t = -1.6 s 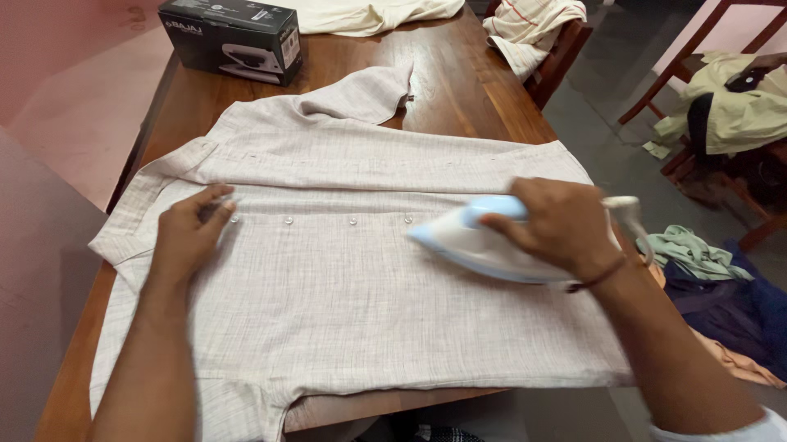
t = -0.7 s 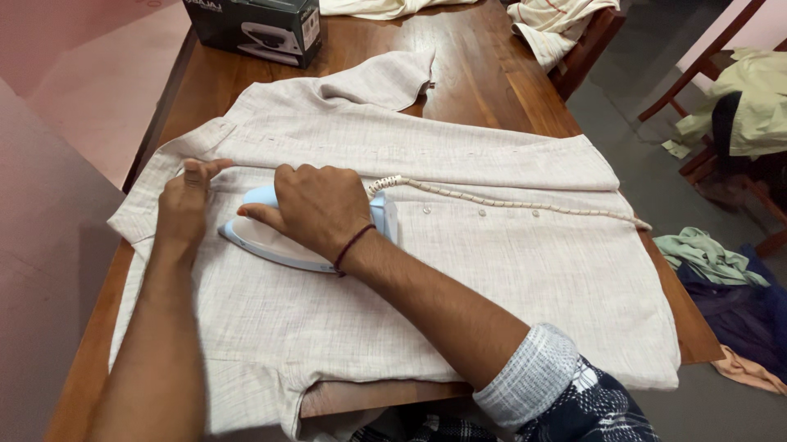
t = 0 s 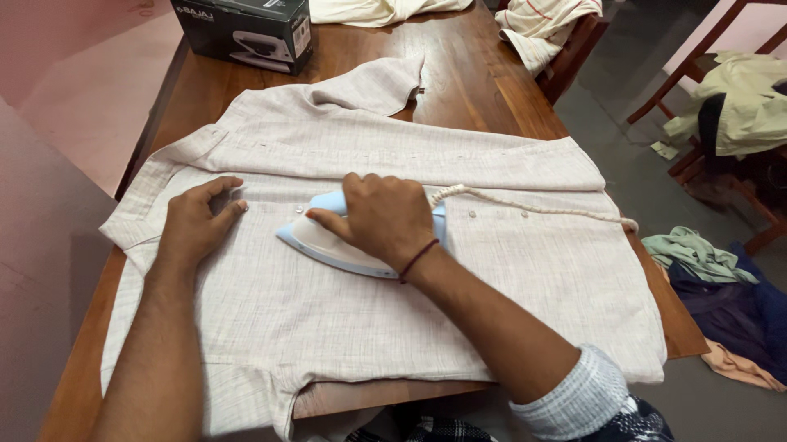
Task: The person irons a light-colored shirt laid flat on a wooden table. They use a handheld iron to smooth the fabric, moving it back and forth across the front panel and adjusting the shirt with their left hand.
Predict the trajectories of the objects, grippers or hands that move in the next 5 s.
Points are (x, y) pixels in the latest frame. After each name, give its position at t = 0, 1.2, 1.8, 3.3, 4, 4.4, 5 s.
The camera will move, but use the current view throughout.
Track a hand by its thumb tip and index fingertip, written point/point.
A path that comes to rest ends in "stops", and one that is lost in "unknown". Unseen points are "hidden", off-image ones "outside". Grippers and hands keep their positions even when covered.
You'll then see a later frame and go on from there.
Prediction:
white and light blue clothes iron: (362, 236) (493, 238) (542, 240) (528, 238) (280, 246) (282, 248) (317, 312)
left hand: (247, 206)/(238, 182) (248, 206)/(239, 184) (247, 205)/(240, 184) (212, 175)/(218, 163) (114, 156)/(169, 146) (172, 160)/(212, 162) (228, 188)/(225, 172)
right hand: (309, 215)/(362, 205) (457, 212)/(506, 213) (514, 211)/(558, 207) (501, 213)/(541, 206) (210, 224)/(272, 212) (212, 239)/(274, 223) (260, 323)/(320, 277)

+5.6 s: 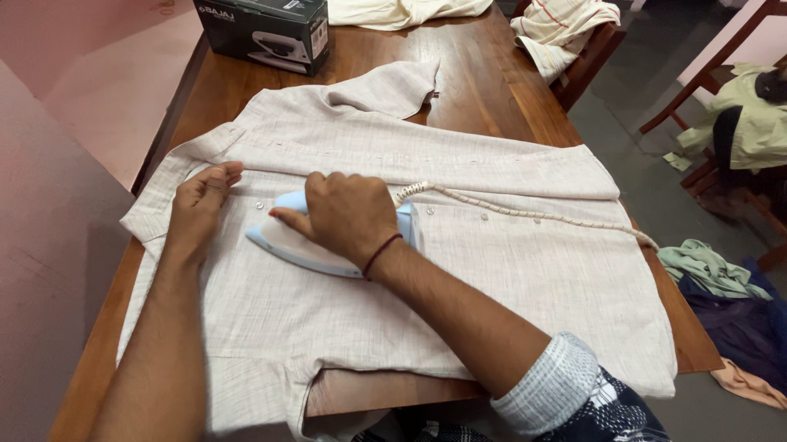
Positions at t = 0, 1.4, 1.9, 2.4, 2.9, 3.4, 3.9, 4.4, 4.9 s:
white and light blue clothes iron: (330, 235) (398, 245) (411, 292) (435, 244) (438, 277) (449, 272) (455, 260) (468, 281) (474, 260)
left hand: (223, 169)/(239, 166) (289, 216)/(284, 186) (294, 216)/(280, 183) (294, 217)/(279, 183) (294, 216)/(278, 184) (291, 216)/(279, 184) stops
right hand: (273, 216)/(329, 205) (349, 223)/(404, 222) (372, 291)/(427, 267) (390, 217)/(441, 220) (399, 268)/(452, 255) (410, 261)/(462, 249) (415, 246)/(466, 239) (435, 270)/(485, 256) (434, 239)/(487, 240)

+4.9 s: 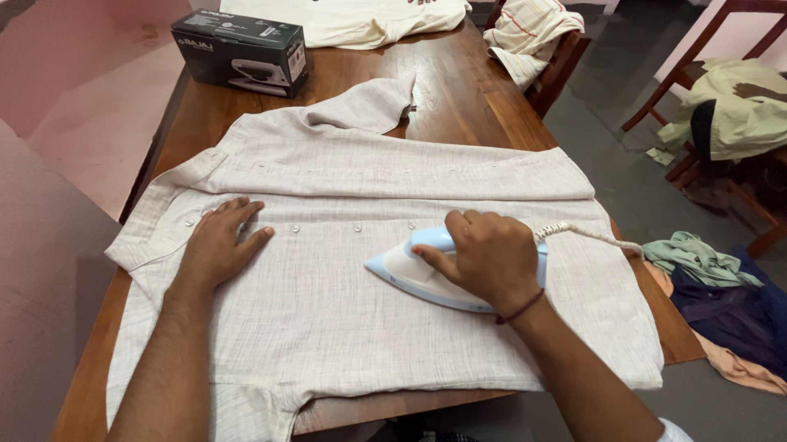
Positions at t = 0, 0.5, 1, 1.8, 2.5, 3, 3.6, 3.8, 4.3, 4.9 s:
white and light blue clothes iron: (454, 269) (490, 265) (498, 297) (514, 296) (538, 288) (563, 267) (570, 287) (585, 275) (591, 279) (596, 270)
right hand: (413, 250)/(466, 248) (451, 240)/(502, 243) (470, 283)/(512, 268) (489, 281)/(528, 266) (511, 266)/(554, 259) (527, 235)/(578, 244) (545, 261)/(590, 259) (554, 243)/(602, 246) (565, 248)/(612, 250) (571, 237)/(614, 240)

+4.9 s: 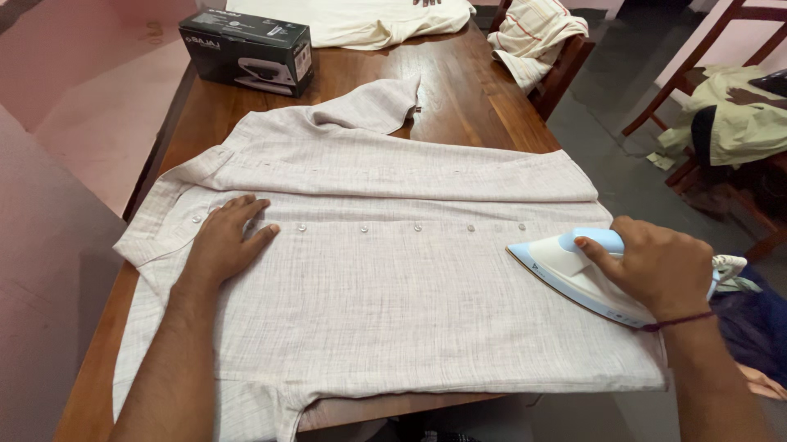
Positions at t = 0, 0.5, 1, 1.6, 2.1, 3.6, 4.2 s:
white and light blue clothes iron: (601, 275) (545, 265) (350, 317) (325, 308) (341, 261) (377, 243) (392, 281)
left hand: (276, 229)/(264, 203) (276, 230)/(265, 203) (237, 204)/(238, 186) (226, 202)/(235, 186) (229, 199)/(243, 194) (250, 213)/(250, 203) (260, 225)/(254, 203)
right hand: (577, 242)/(620, 246) (521, 239)/(558, 233) (308, 307)/(368, 282) (264, 304)/(327, 281) (282, 246)/(337, 234) (329, 221)/(380, 219) (348, 276)/(403, 258)

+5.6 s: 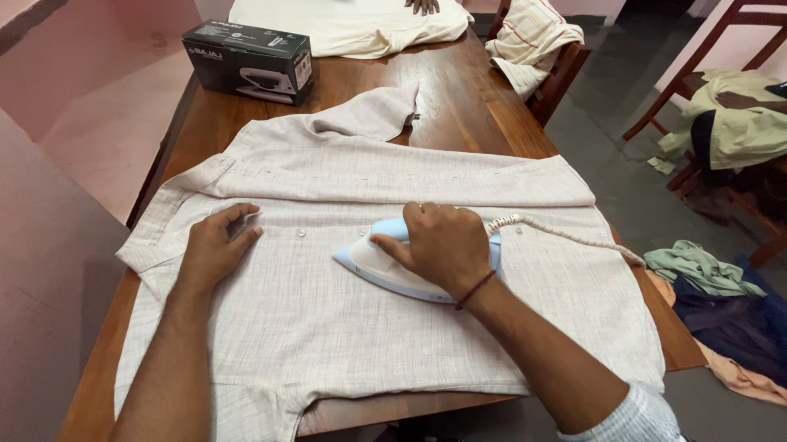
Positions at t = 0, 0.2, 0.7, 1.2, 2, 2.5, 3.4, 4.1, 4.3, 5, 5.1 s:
white and light blue clothes iron: (417, 259) (419, 282) (433, 301) (438, 253) (452, 302) (462, 258) (478, 252) (479, 271) (482, 261) (486, 297) (485, 293)
right hand: (373, 241)/(423, 237) (379, 274)/(430, 260) (395, 300)/(443, 273) (394, 228)/(444, 230) (417, 301)/(467, 279) (421, 235)/(471, 238) (437, 225)/(485, 229) (442, 253)/(493, 250) (441, 238)/(491, 239) (458, 291)/(501, 272) (456, 285)/(500, 268)

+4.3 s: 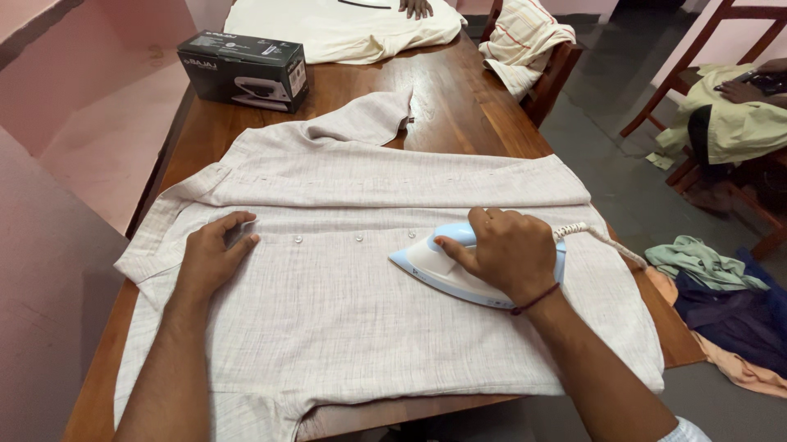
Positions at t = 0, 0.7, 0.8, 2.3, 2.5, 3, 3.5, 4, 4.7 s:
white and light blue clothes iron: (477, 264) (482, 300) (480, 296) (498, 256) (498, 255) (507, 301) (513, 258) (517, 291) (526, 293)
right hand: (436, 243)/(486, 242) (452, 295)/(496, 275) (450, 289)/(495, 270) (462, 235)/(509, 236) (461, 232)/(509, 235) (482, 294)/(520, 273) (476, 229)/(524, 235) (488, 276)/(526, 262) (498, 277)/(537, 264)

